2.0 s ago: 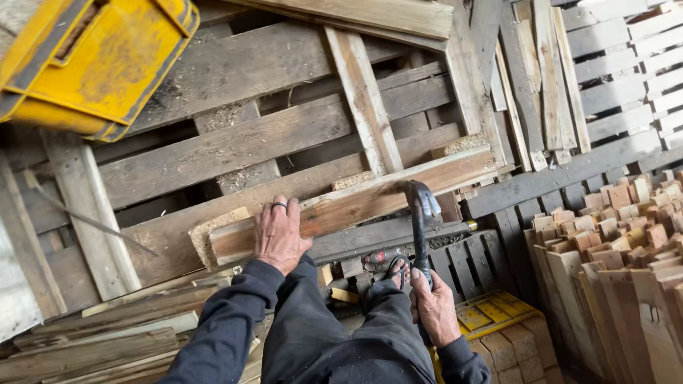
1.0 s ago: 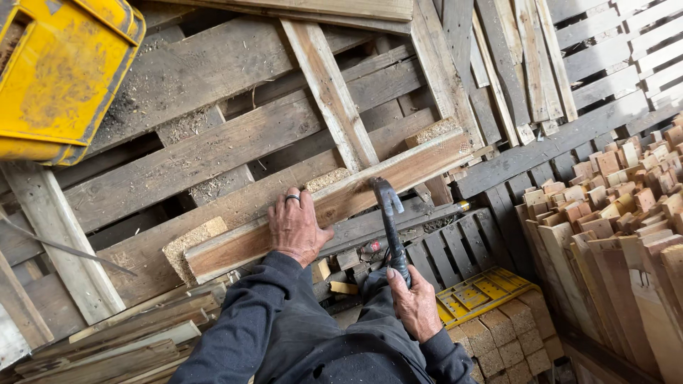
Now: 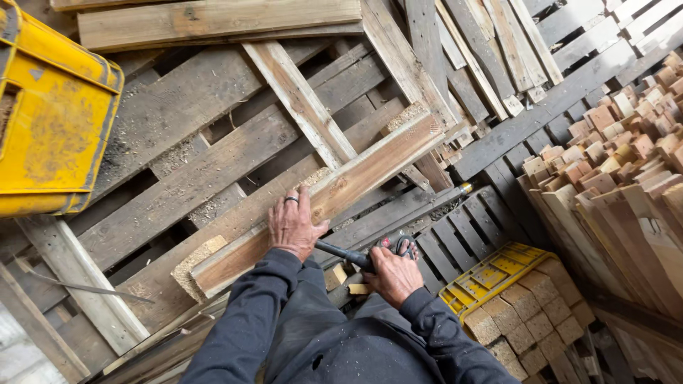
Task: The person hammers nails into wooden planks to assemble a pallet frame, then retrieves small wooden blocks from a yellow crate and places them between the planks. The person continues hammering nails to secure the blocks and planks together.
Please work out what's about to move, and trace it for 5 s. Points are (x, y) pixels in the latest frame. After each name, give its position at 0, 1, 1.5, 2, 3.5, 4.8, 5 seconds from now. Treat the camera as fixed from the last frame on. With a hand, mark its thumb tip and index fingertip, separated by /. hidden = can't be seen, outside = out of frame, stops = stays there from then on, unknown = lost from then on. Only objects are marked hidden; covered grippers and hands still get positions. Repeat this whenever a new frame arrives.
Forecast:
claw hammer: (336, 252) (382, 243) (373, 224) (371, 225) (376, 217) (358, 220) (406, 164)
reddish-brown wooden plank: (326, 201) (321, 199) (317, 200) (317, 200) (317, 200) (304, 201) (304, 199)
left hand: (328, 222)/(302, 184) (278, 196)/(279, 182) (273, 186)/(276, 187) (303, 193)/(301, 179) (325, 181)/(324, 171) (274, 177)/(251, 143) (265, 172)/(241, 139)
right hand: (362, 277)/(374, 263) (382, 286)/(385, 289) (376, 257)/(376, 245) (375, 255)/(374, 249) (380, 255)/(385, 267) (382, 257)/(381, 261) (408, 238)/(402, 245)

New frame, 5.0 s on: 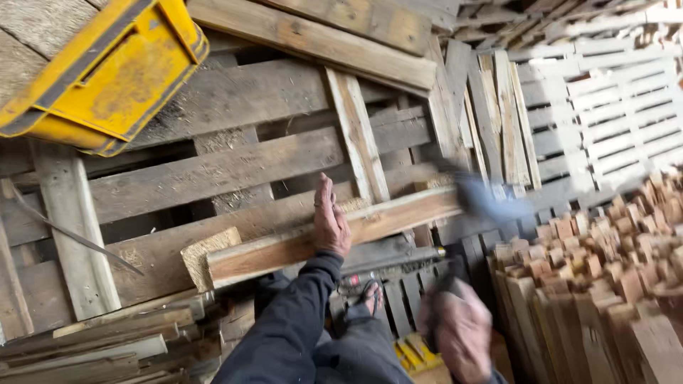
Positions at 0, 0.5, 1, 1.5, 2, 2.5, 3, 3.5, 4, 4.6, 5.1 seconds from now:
claw hammer: (461, 235) (448, 240) (353, 201) (185, 208) (185, 174) (113, 189) (107, 185) (126, 182) (10, 200) outside outside
reddish-brown wooden plank: (347, 229) (340, 230) (303, 233) stops
left hand: (330, 197)/(325, 164) (332, 193)/(322, 159) (289, 182)/(272, 165) outside outside outside outside outside outside outside outside
right hand: (449, 298)/(435, 301) (427, 285)/(416, 291) (321, 200)/(335, 207) (180, 201)/(205, 198) (186, 192)/(209, 186) (147, 192)/(158, 173) (133, 188)/(149, 163) (151, 185)/(166, 160) (30, 207)/(8, 196) outside outside

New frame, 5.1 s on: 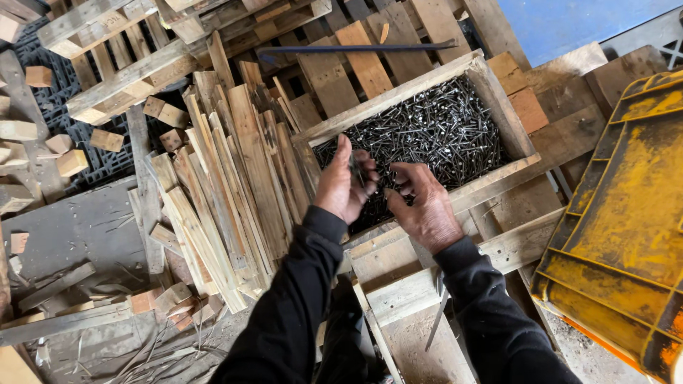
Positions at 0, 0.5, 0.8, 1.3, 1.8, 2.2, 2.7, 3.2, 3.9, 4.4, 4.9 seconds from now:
claw hammer: (441, 285) (441, 285) (441, 285) (441, 285) (441, 285) (441, 285) (441, 285) (441, 285) (481, 328) outside outside
handful of nails: (357, 174) (345, 182) (350, 181) (384, 178) (388, 190) (398, 192) (396, 189) (421, 228) (446, 354) outside hidden
left hand: (343, 141)/(360, 160) (319, 153)/(336, 144) (320, 155)/(333, 147) (369, 155)/(391, 151) (365, 161)/(383, 159) (385, 165)/(403, 167) (382, 155)/(392, 153) (413, 194)/(430, 204) (458, 331)/(456, 340) outside outside
right hand: (383, 196)/(384, 174) (345, 190)/(339, 176) (373, 185)/(371, 178) (390, 182)/(394, 168) (420, 181)/(416, 169) (406, 192)/(409, 184) (408, 206)/(411, 198) (465, 248)/(460, 247) (470, 361)/(485, 351) outside outside

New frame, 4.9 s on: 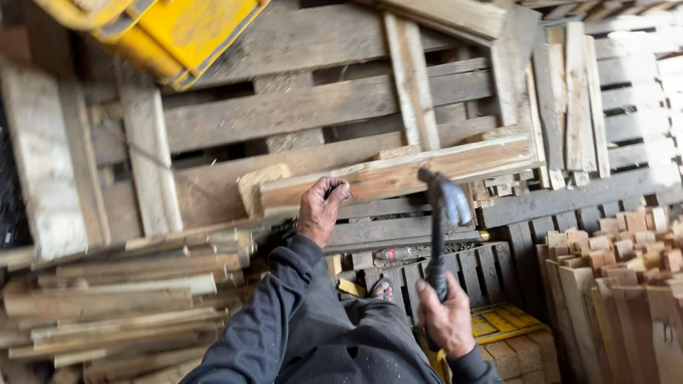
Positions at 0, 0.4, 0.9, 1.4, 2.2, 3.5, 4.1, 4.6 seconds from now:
claw hammer: (439, 237) (420, 232) (434, 245) (504, 250) (459, 207) (362, 178) (359, 157) (353, 157)
small chipboard block: (259, 186) (259, 186) (259, 186) (259, 186) (259, 186) (259, 186) (285, 174) (280, 171)
left hand: (349, 185)/(349, 186) (397, 173)/(394, 169) (400, 182)/(399, 176) (391, 159)/(399, 150) (373, 123)/(375, 115) (269, 215)/(232, 157) (290, 220)/(266, 159) (263, 197)/(263, 194)
right hand: (418, 281)/(425, 288) (396, 273)/(396, 279) (406, 282)/(400, 289) (441, 284)/(429, 285) (453, 252)/(445, 266) (352, 227)/(365, 226) (346, 192)/(357, 190) (343, 190)/(353, 187)

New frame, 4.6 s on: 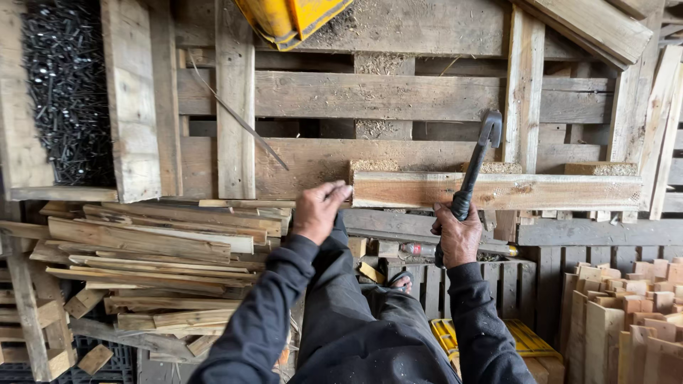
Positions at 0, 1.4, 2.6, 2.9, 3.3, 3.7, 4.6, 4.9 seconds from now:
claw hammer: (473, 173) (419, 249) (411, 227) (408, 233) (409, 239) (413, 240) (430, 249) (450, 248)
left hand: (352, 190)/(346, 183) (360, 192)/(353, 189) (339, 169)/(350, 194) (348, 175)/(364, 172) (357, 180)/(366, 186) (387, 172)/(390, 176) (399, 172)/(399, 163) (397, 176)/(402, 165)
right hand: (436, 199)/(447, 198) (421, 295)/(433, 295) (408, 265)/(417, 267) (405, 267)/(410, 268) (403, 271)/(406, 275) (405, 272)/(406, 282) (419, 282)/(422, 289) (433, 290)/(431, 297)

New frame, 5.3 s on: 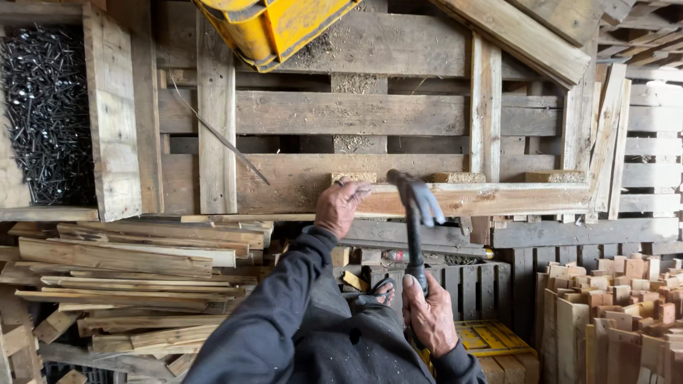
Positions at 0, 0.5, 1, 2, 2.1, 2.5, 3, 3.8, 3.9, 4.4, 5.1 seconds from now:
claw hammer: (414, 237) (410, 252) (401, 252) (498, 221) (603, 290) (603, 244) (647, 266) (402, 234) (407, 236) (401, 240) (381, 251)
left hand: (372, 186)/(372, 174) (346, 225)/(344, 172) (342, 216)/(321, 172) (316, 158)/(311, 170) (316, 160)/(310, 171) (303, 155)/(302, 160) (306, 157)/(304, 157) (312, 180)/(319, 185) (312, 185)/(321, 189) (337, 194)/(340, 192) (352, 197)/(350, 190)
right hand: (407, 276)/(406, 288) (403, 286)/(401, 297) (393, 280)/(395, 286) (461, 286)/(448, 281) (484, 300)/(466, 284) (511, 274)/(485, 259) (536, 261)/(507, 255) (401, 267)/(400, 278) (404, 272)/(403, 281) (399, 278)/(400, 286) (386, 288)/(388, 295)

